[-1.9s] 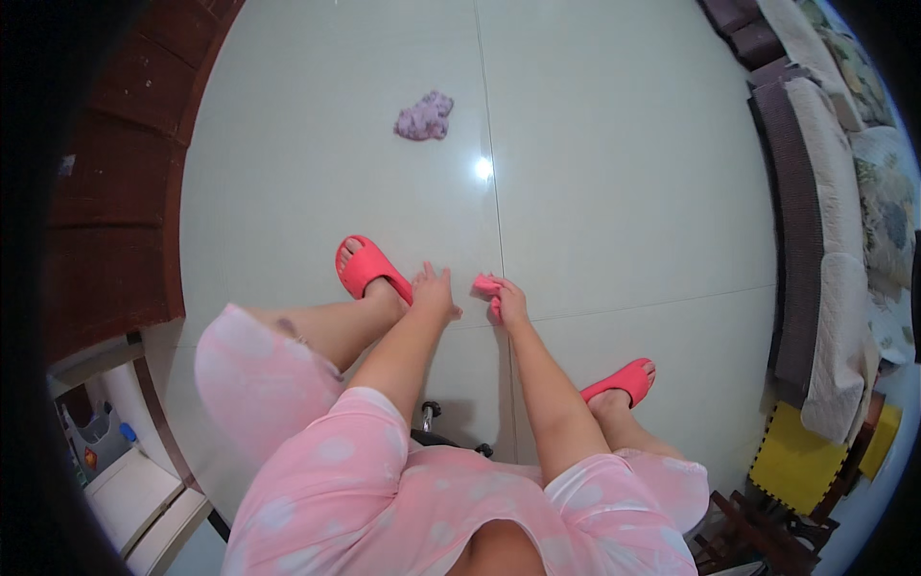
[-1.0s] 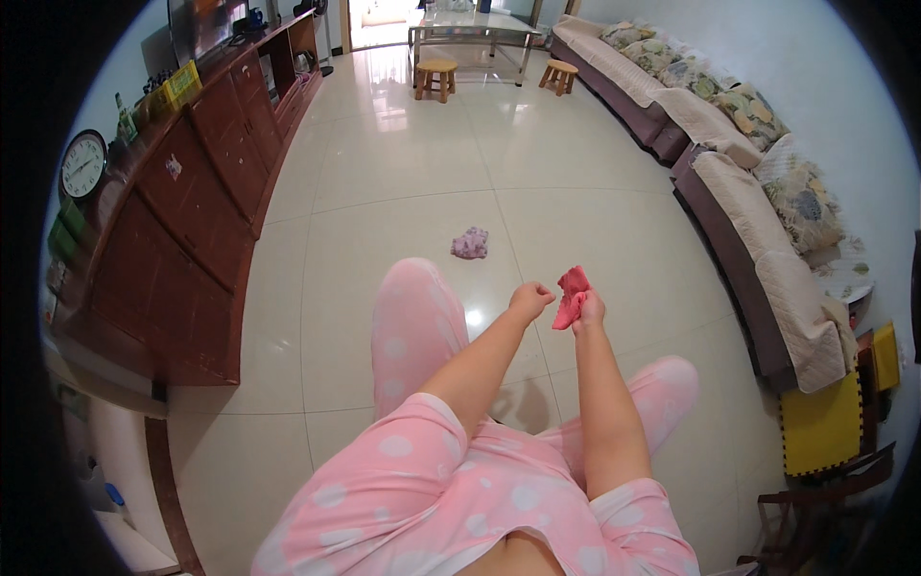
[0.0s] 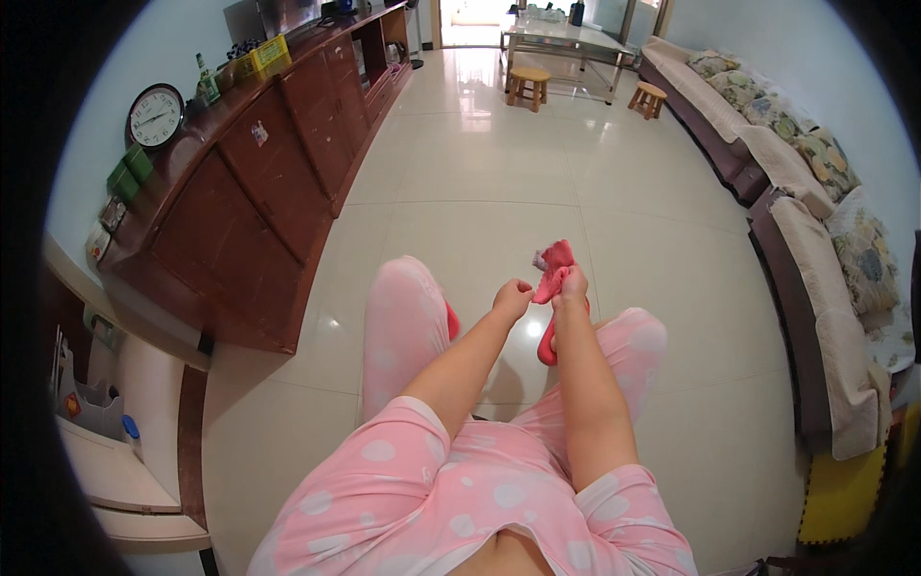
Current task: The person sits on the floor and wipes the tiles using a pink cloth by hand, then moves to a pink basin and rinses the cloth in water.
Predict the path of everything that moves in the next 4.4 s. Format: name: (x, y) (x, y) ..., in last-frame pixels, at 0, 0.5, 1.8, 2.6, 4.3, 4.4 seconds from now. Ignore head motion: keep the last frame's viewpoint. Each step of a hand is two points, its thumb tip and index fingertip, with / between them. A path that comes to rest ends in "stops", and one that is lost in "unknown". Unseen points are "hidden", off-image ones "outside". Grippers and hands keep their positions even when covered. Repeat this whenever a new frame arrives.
pink cloth: (554, 271) (512, 218) (505, 205) (546, 211) (510, 192) (504, 192)
left hand: (532, 294)/(528, 290) (479, 248)/(472, 247) (466, 231)/(455, 225) (415, 250)/(397, 241) stops
right hand: (564, 266)/(562, 262) (523, 212)/(517, 205) (515, 197)/(506, 191) (547, 213)/(548, 205) (513, 197)/(516, 188) (507, 196)/(510, 187)

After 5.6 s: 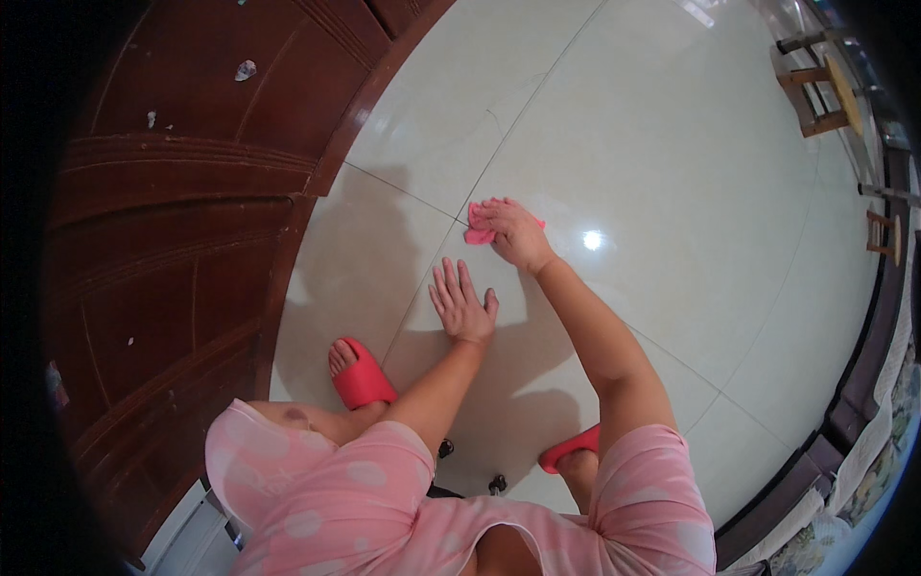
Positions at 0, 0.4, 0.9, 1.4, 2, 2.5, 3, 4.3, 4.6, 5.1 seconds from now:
pink cloth: (489, 225) (516, 318) (613, 221) (519, 280) (677, 310) (593, 280) (557, 273) (469, 171) (413, 192) (438, 262)
right hand: (499, 233)/(480, 224) (540, 313)/(515, 303) (623, 240)/(620, 210) (531, 291)/(514, 274) (672, 317)/(678, 297) (592, 303)/(600, 274) (573, 288)/(569, 263) (470, 185)/(466, 156) (420, 205)/(403, 186) (444, 272)/(425, 261)

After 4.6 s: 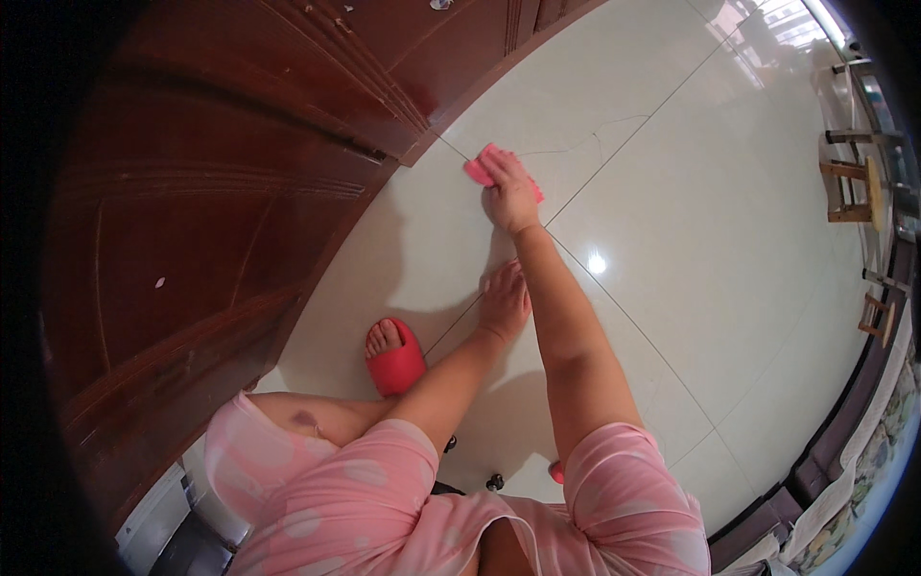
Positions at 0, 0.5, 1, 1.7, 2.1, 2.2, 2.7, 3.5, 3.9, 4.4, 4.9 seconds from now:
pink cloth: (494, 170) (496, 252) (549, 315) (557, 411) (550, 405) (547, 393) (521, 310) (560, 206) (482, 150) (431, 194) (426, 307)
left hand: (524, 293)/(527, 271) (494, 304)/(493, 297) (513, 319)/(509, 310) (500, 391)/(491, 366) (496, 400)/(486, 370) (487, 390)/(474, 357) (433, 337)/(406, 305) (428, 313)/(375, 259) (428, 320)/(375, 266) (427, 320)/(374, 264) (410, 316)/(374, 263)
right hand: (496, 186)/(486, 160) (500, 265)/(483, 248) (557, 319)/(552, 292) (570, 419)/(575, 385) (562, 411)/(568, 379) (559, 399)/(565, 368) (531, 310)/(529, 284) (554, 217)/(564, 193) (486, 164)/(486, 136) (441, 211)/(426, 191) (434, 313)/(413, 300)

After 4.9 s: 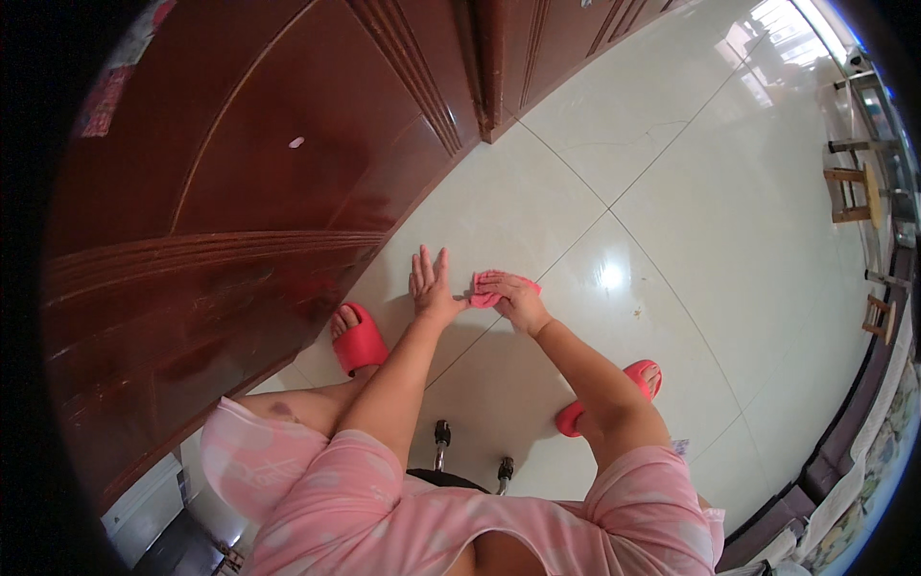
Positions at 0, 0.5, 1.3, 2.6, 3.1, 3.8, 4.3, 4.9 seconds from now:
pink cloth: (491, 291) (572, 207) (445, 219) (537, 225) (473, 298) (534, 348) (540, 405) (586, 436)
left hand: (467, 304)/(433, 248) (458, 318)/(411, 267) unknown
right hand: (497, 298)/(479, 283) (573, 222)/(581, 195) (453, 230)/(437, 213) (545, 240)/(535, 214) (474, 311)/(462, 293) (542, 349)/(537, 324) (552, 408)/(549, 381) (594, 445)/(603, 418)

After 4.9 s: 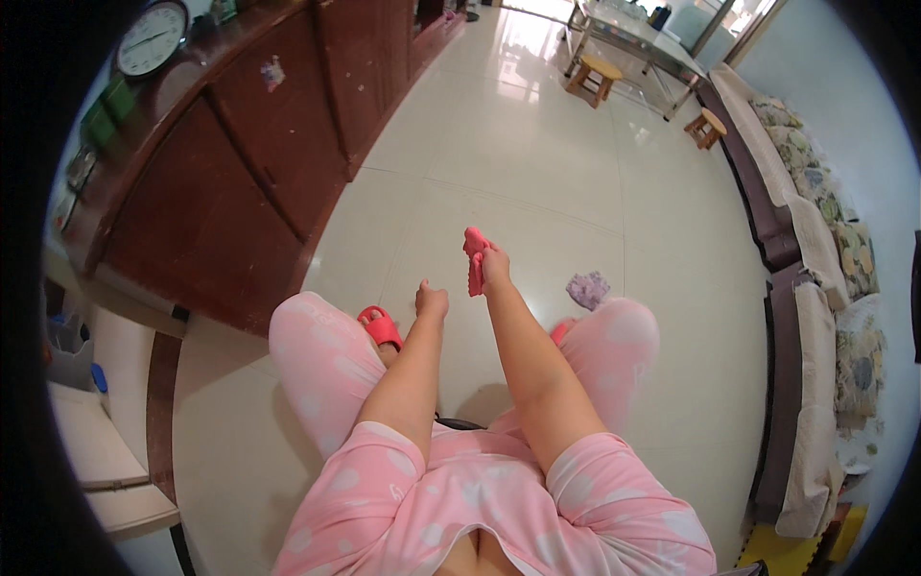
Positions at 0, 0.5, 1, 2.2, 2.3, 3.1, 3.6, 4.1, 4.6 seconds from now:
pink cloth: (475, 258) (546, 298) (596, 310) (581, 248) (611, 260) (504, 237) (507, 267) (585, 277) (488, 256)
purple patterned cloth: (587, 289) (587, 289) (631, 308) (648, 305) stops
left hand: (440, 293)/(422, 280) (492, 323)/(476, 304) (476, 304)/(460, 275) (474, 320)/(451, 275) unknown
right hand: (482, 256)/(473, 238) (550, 297)/(550, 285) (604, 311)/(610, 301) (583, 256)/(590, 243) (605, 264)/(611, 254) (508, 245)/(500, 231) (516, 278)/(511, 260) (587, 287)/(593, 270) (491, 266)/(487, 250)

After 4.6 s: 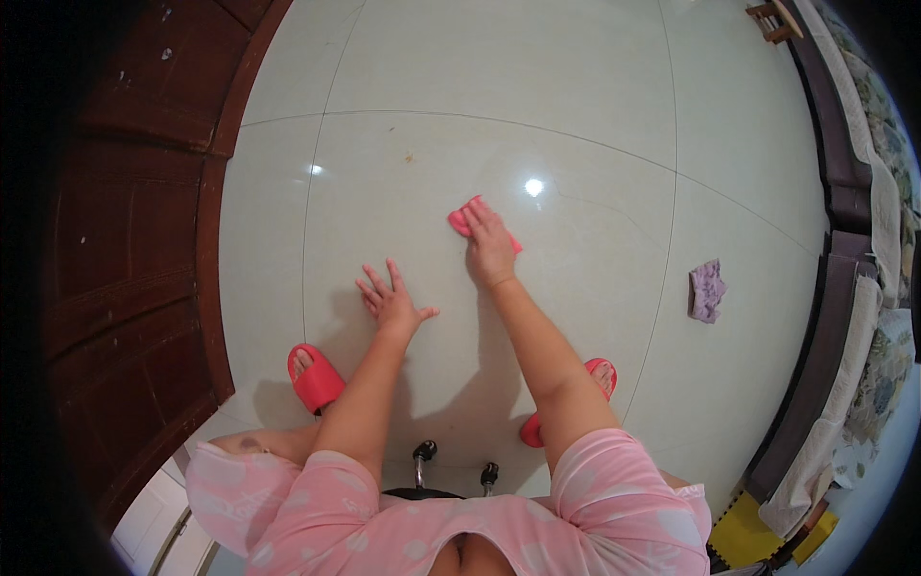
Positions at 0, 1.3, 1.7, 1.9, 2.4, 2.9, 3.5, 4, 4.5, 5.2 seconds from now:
pink cloth: (472, 220) (502, 244) (556, 240) (644, 276) (606, 226) (499, 150) (397, 141) (426, 242) (496, 198) (391, 145)
right hand: (478, 233)/(468, 212) (504, 260)/(502, 232) (558, 258)/(563, 230) (635, 280)/(645, 261) (599, 239)/(615, 217) (499, 158)/(507, 136) (410, 148)/(393, 133) (439, 257)/(413, 245) (507, 217)/(493, 192) (398, 154)/(389, 132)

